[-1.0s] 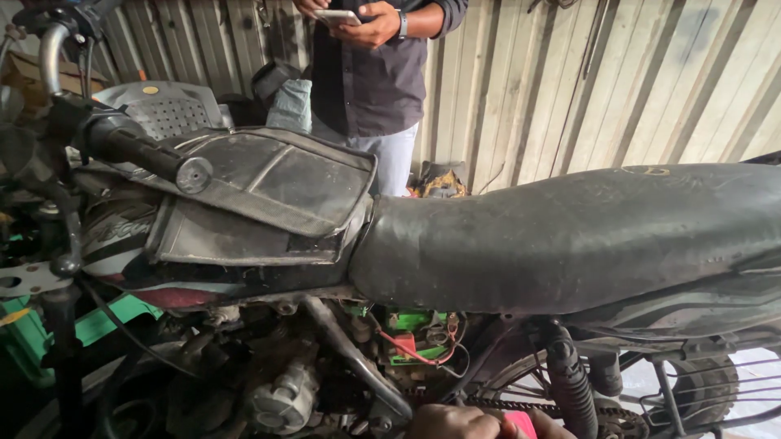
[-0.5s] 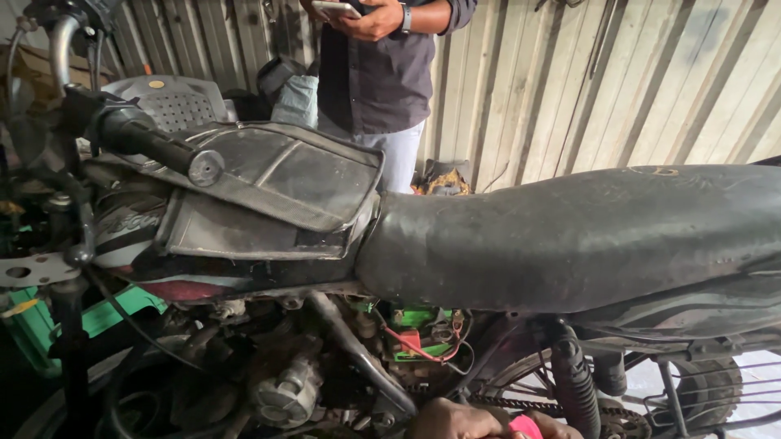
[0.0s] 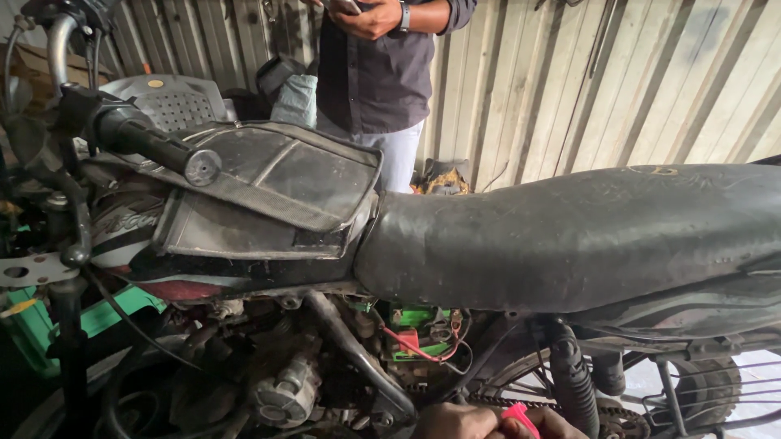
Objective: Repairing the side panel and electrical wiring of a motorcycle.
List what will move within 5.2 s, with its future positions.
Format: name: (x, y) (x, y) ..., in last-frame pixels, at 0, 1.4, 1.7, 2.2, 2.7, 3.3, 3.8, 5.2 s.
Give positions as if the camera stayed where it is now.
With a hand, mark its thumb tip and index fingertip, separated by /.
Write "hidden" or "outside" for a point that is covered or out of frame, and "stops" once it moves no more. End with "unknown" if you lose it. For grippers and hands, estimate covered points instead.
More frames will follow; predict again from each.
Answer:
pink cloth: (520, 420) outside outside outside outside (497, 398) (503, 392) (489, 396)
left hand: (506, 436)/(489, 430) (423, 337)/(426, 347) (441, 348)/(452, 364) (438, 339)/(455, 345) (469, 354)/(476, 366) (486, 394)/(483, 392) (485, 388)/(483, 381) (478, 401)/(473, 406)
right hand: (514, 423)/(522, 425) (535, 395)/(530, 385) (522, 393)/(515, 388) (517, 396)/(508, 394) (514, 399)/(509, 385) (498, 375)/(500, 365) (509, 394)/(519, 374) (487, 394)/(484, 382)

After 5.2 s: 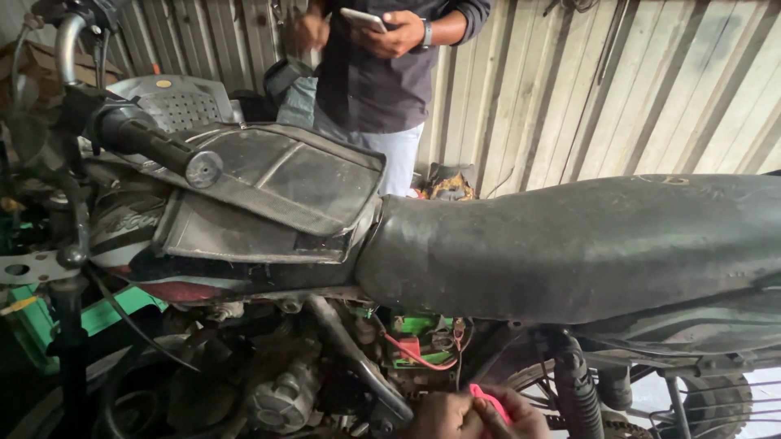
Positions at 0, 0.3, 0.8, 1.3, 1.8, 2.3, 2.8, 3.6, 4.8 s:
pink cloth: (488, 404) (497, 432) outside (463, 405) (448, 406) (459, 396) (474, 409) (474, 405) (465, 419)
red battery wire: (421, 361) (421, 361) (417, 357) (393, 335) stops
left hand: (477, 408)/(472, 413) (486, 413)/(476, 417) (457, 387)/(460, 380) (424, 345)/(424, 331) (434, 341)/(434, 339) (434, 343)/(437, 337) (449, 352)/(453, 343) (446, 352)/(446, 348) (441, 350)/(443, 348)
right hand: (487, 402)/(483, 389) (491, 398)/(489, 396) (525, 382)/(513, 381) (462, 336)/(459, 335) (438, 355)/(442, 345) (450, 347)/(455, 338) (467, 364)/(471, 361) (501, 352)/(490, 341) (457, 368)/(457, 354)

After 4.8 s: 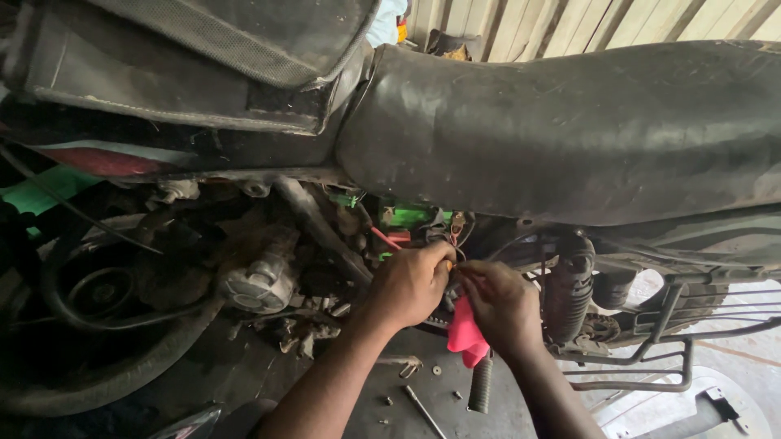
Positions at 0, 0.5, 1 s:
right hand: (464, 279)/(466, 264) (459, 284)/(467, 273) (483, 287)/(491, 277)

